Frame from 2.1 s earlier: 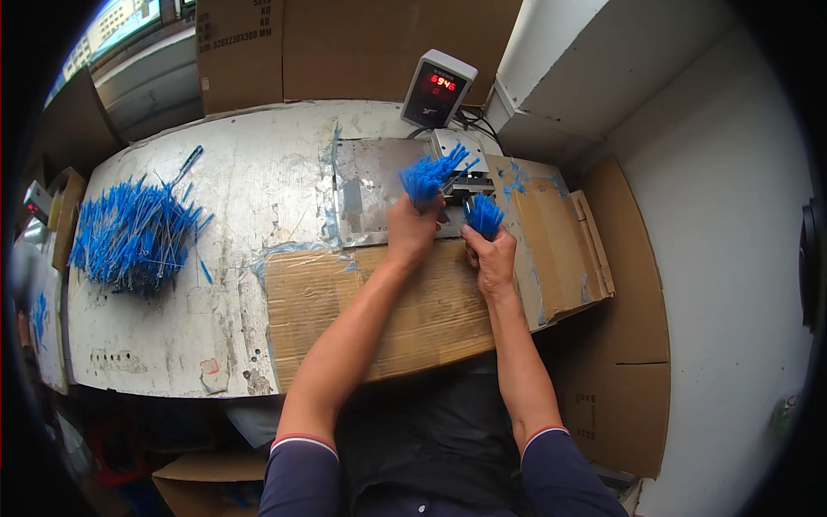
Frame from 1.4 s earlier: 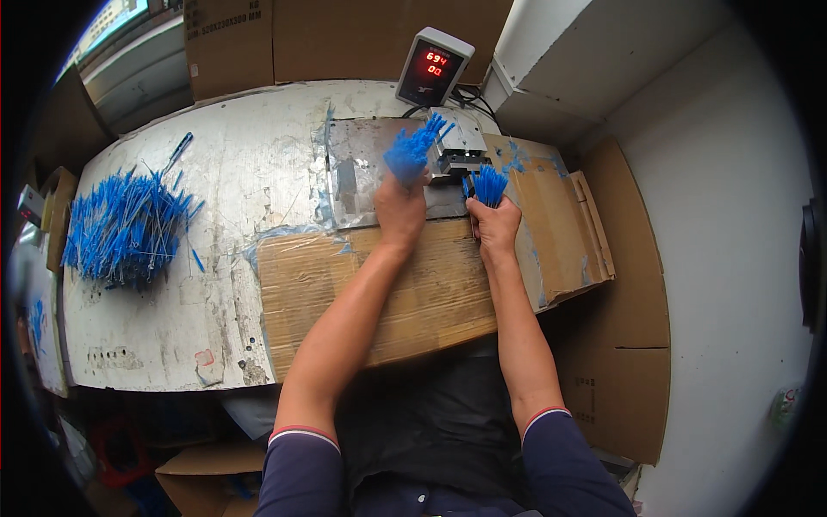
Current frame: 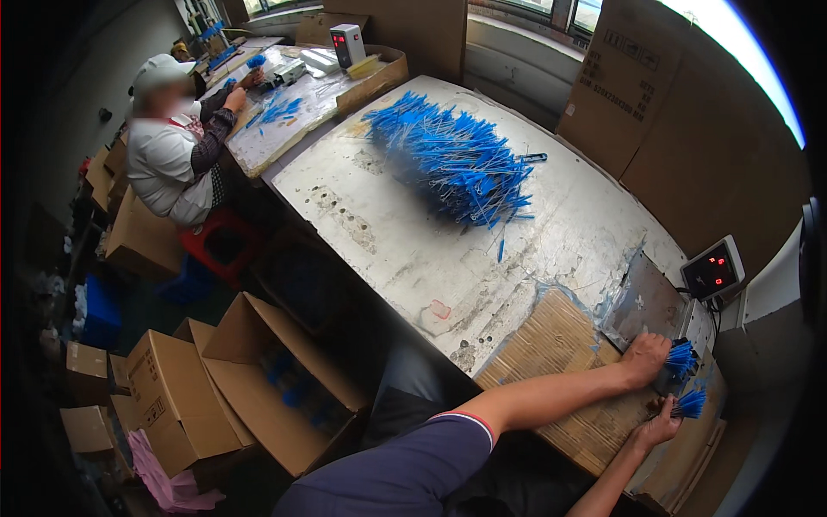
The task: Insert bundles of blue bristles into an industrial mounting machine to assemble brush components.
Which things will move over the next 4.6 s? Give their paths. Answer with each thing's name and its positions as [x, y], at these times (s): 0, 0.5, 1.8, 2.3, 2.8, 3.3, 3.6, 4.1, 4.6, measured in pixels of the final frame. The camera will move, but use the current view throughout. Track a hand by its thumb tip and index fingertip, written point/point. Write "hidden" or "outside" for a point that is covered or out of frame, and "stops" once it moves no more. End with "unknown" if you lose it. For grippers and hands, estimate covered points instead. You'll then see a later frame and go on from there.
large bundle of blue bristle brushes: [677, 358] [681, 335] [679, 331] [678, 332] [676, 328] [674, 329] [657, 317] stops
small bundle of blue bristle brushes: [687, 406] [688, 406] [688, 403] [687, 402] [688, 398] [685, 398] [682, 398] [684, 388] [684, 390]
left hand: [658, 356]/[664, 350] [662, 338]/[670, 326] [665, 341]/[667, 328] [666, 342]/[669, 330] [663, 338]/[666, 325] [660, 342]/[667, 326] [657, 335]/[657, 328] stops

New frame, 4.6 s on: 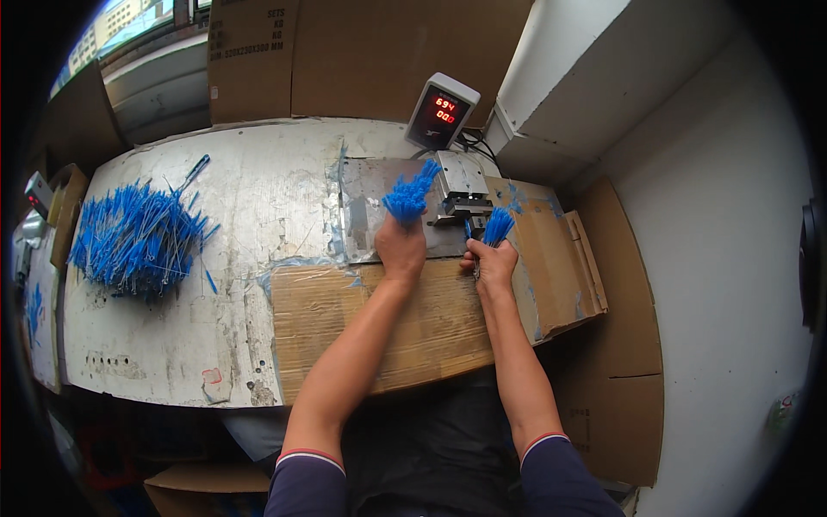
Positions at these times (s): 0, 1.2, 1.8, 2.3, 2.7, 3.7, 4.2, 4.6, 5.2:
large bundle of blue bristle brushes: [407, 200] [451, 217] [426, 199] [427, 200] [446, 212] [437, 202] [434, 199] [449, 212] [452, 216]
left hand: [414, 210]/[417, 209] [428, 232]/[432, 221] [419, 218]/[416, 210] [418, 217]/[416, 209] [424, 229]/[426, 220] [422, 221]/[420, 213] [420, 216]/[418, 210] [424, 227]/[428, 220] [426, 232]/[430, 221]

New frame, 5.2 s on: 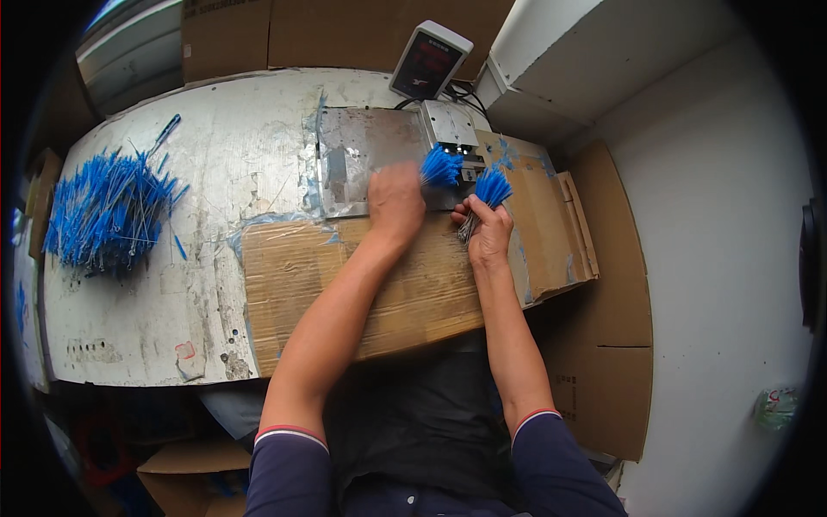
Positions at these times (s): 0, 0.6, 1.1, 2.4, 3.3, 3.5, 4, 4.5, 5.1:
large bundle of blue bristle brushes: [438, 168] [413, 152] [403, 144] [396, 146] [438, 166] [437, 167] [453, 166] [478, 201] [473, 209]
small bundle of blue bristle brushes: [490, 191] [452, 188] [477, 195] [481, 193] [491, 192] [488, 191] [499, 183] [516, 197] [522, 193]
left hand: [409, 185]/[414, 174] [427, 169]/[425, 170] [414, 163]/[411, 162] [408, 160]/[404, 161] [410, 181]/[414, 173] [409, 186]/[414, 178] [427, 179]/[428, 172] [448, 202]/[449, 197] [449, 208]/[447, 205]
right hand: [471, 196]/[474, 196] [428, 197]/[436, 192] [453, 197]/[456, 200] [453, 201]/[464, 199] [474, 194]/[473, 196] [472, 193]/[471, 196] [481, 187]/[481, 191] [503, 194]/[499, 194] [508, 189]/[502, 189]

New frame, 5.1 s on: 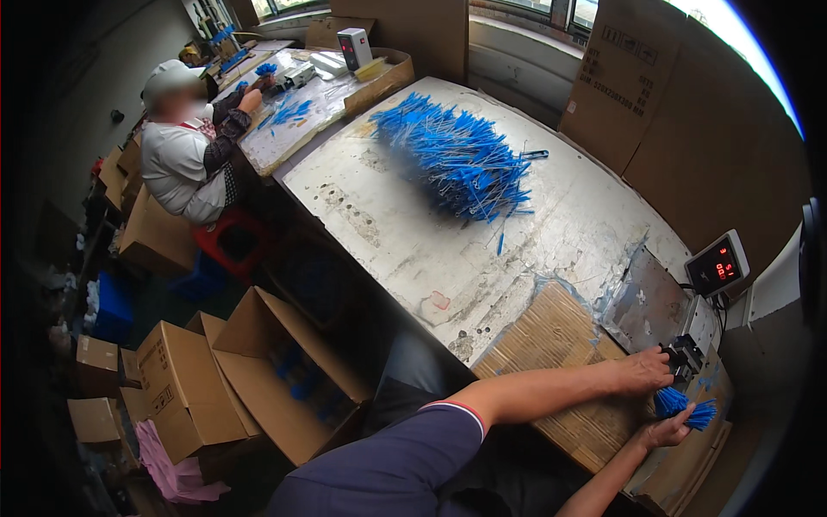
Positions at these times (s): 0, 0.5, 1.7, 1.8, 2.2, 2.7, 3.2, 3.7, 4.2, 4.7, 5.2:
large bundle of blue bristle brushes: [668, 401] [679, 380] [683, 352] [680, 347] [676, 327] [679, 341] [683, 351] [680, 337] [682, 345] [681, 336] [675, 328]
small bundle of blue bristle brushes: [698, 416] [696, 414] [679, 381] [679, 381] [693, 410] [681, 387] [683, 392] stops
left hand: [657, 387]/[657, 385] [664, 375]/[670, 372] [674, 372]/[686, 356] [674, 370]/[684, 354] [672, 349]/[675, 333] [675, 365]/[682, 352] [676, 368]/[683, 357] [666, 345]/[675, 331] [667, 349]/[676, 340] [664, 339]/[673, 328] [665, 333]/[671, 323]
right hand: [694, 406]/[690, 403] [690, 400]/[684, 400] [665, 381]/[668, 375] [666, 383]/[668, 377] [688, 397]/[683, 391] [666, 382]/[668, 379] [670, 384]/[669, 381] stops

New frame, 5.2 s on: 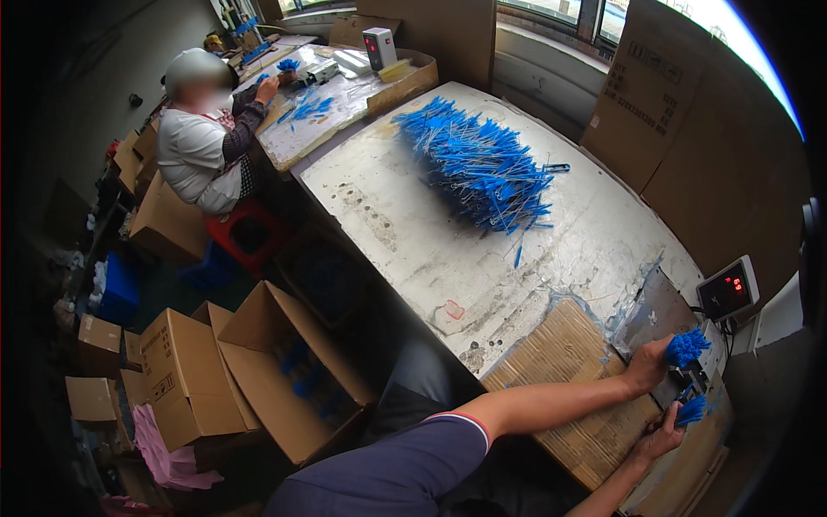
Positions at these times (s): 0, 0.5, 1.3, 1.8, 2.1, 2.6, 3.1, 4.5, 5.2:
large bundle of blue bristle brushes: [684, 349] [684, 344] [684, 343] [683, 343] [683, 343] [681, 339] [688, 352] [671, 347] [674, 378]
left hand: [673, 354]/[680, 343] [672, 354]/[681, 339] [674, 359]/[682, 334] [673, 358]/[682, 335] [674, 357]/[681, 336] [673, 356]/[679, 335] [677, 363]/[682, 345] [665, 351]/[673, 348] [653, 371]/[665, 367]

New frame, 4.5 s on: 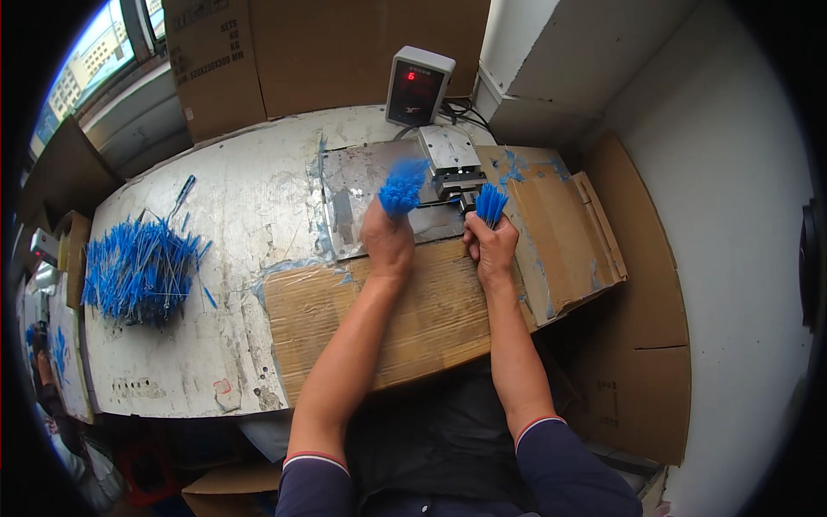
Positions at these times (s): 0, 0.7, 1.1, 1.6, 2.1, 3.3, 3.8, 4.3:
large bundle of blue bristle brushes: [401, 191] [442, 201] [413, 185] [413, 185] [408, 185] [436, 198] [420, 190] [401, 184]
left hand: [400, 200]/[403, 190] [415, 221]/[422, 205] [408, 202]/[408, 193] [409, 197]/[406, 186] [408, 201]/[407, 188] [411, 216]/[416, 201] [407, 211]/[410, 195] [415, 198]/[415, 197]
right hand: [470, 217]/[474, 217] [471, 218]/[476, 216] [468, 220]/[473, 217] [466, 214]/[471, 214] [465, 215]/[470, 216] [465, 215]/[471, 209] [458, 218]/[467, 214] [451, 220]/[457, 218]

